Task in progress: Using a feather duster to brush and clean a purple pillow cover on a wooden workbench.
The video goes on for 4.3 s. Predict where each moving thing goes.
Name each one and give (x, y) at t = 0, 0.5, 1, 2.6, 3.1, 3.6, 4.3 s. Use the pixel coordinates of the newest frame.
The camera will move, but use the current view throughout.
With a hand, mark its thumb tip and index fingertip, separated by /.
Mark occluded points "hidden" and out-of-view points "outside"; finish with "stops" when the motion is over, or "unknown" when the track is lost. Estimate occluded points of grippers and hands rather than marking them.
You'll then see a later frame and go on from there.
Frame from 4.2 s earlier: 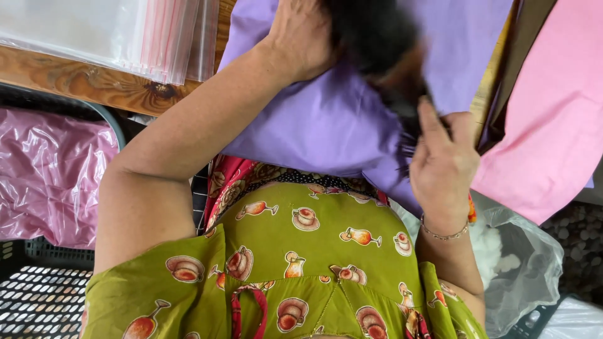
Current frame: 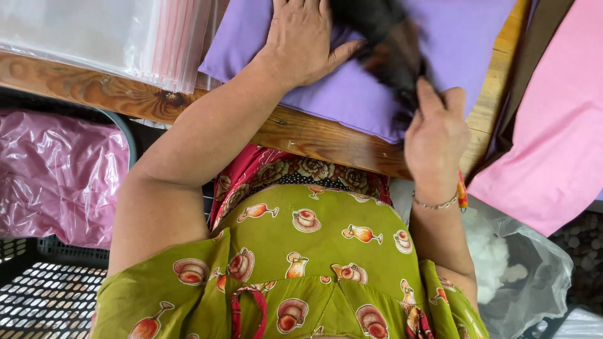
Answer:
black and brown feather duster: (388, 52) (373, 60) (437, 46) (547, 65) (422, 60) (450, 39) (401, 59)
purple pillow cover: (353, 52) (354, 49) (365, 55) hidden (397, 57) (397, 51) hidden
left hand: (364, 42)/(324, 0) (338, 36)/(335, 31) (390, 56)/outside unknown
right hand: (424, 110)/(421, 79) (412, 128)/(404, 93) (453, 115)/(455, 86) (521, 121)/(536, 102) (454, 119)/(449, 89) (470, 108)/(474, 76) (441, 119)/(435, 87)

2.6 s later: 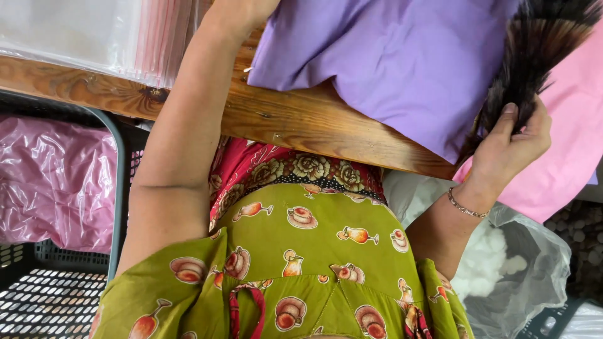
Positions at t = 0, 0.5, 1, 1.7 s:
black and brown feather duster: (535, 52) (410, 53) (435, 29) (388, 53)
right hand: (512, 110)/(527, 90) (444, 110)/(438, 80) (459, 98)/(462, 66) (431, 111)/(423, 79)

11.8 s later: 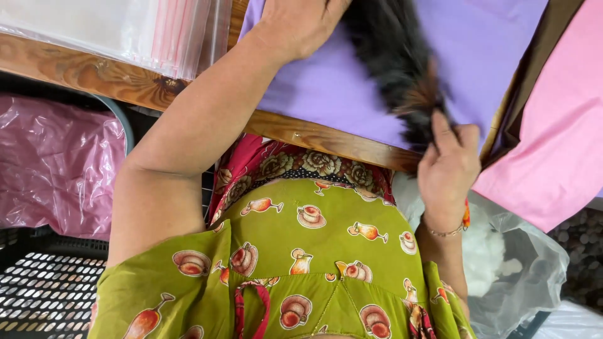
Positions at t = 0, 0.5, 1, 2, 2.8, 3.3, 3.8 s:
black and brown feather duster: (405, 75) (413, 60) (406, 29) (549, 61) (561, 49) (553, 44) (553, 44)
purple pillow cover: hidden hidden (383, 61) (402, 55) (400, 58) (399, 60) (384, 74)
right hand: (446, 146)/(443, 112) (454, 138)/(452, 101) (442, 109)/(436, 60) (518, 135)/(532, 99) (508, 111)/(527, 84) (487, 99)/(493, 118) (429, 103)/(468, 66)

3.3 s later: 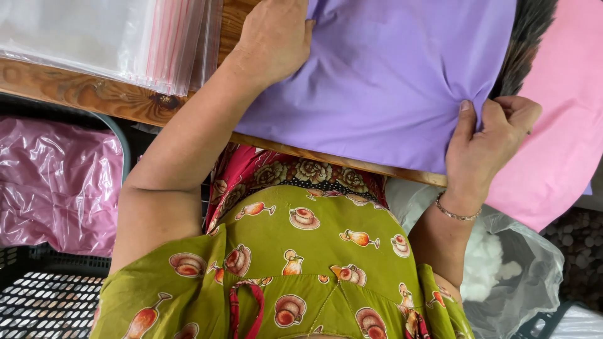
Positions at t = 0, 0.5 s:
purple pillow cover: (382, 71) (368, 84)
left hand: (307, 23)/(304, 6) (375, 89)/(379, 38)
right hand: (467, 103)/(474, 121) (412, 108)/(445, 73)

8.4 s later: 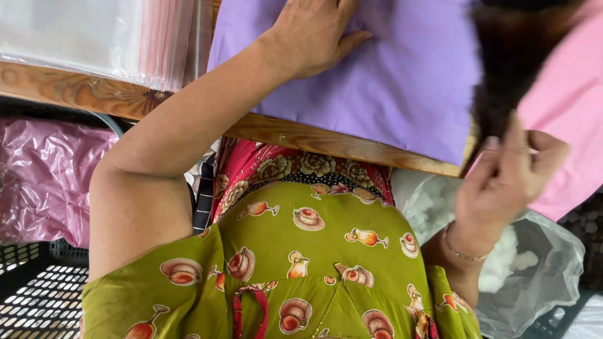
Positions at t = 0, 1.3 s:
black and brown feather duster: (514, 57) (390, 39)
right hand: (495, 142)/(507, 110) (436, 126)/(423, 90)

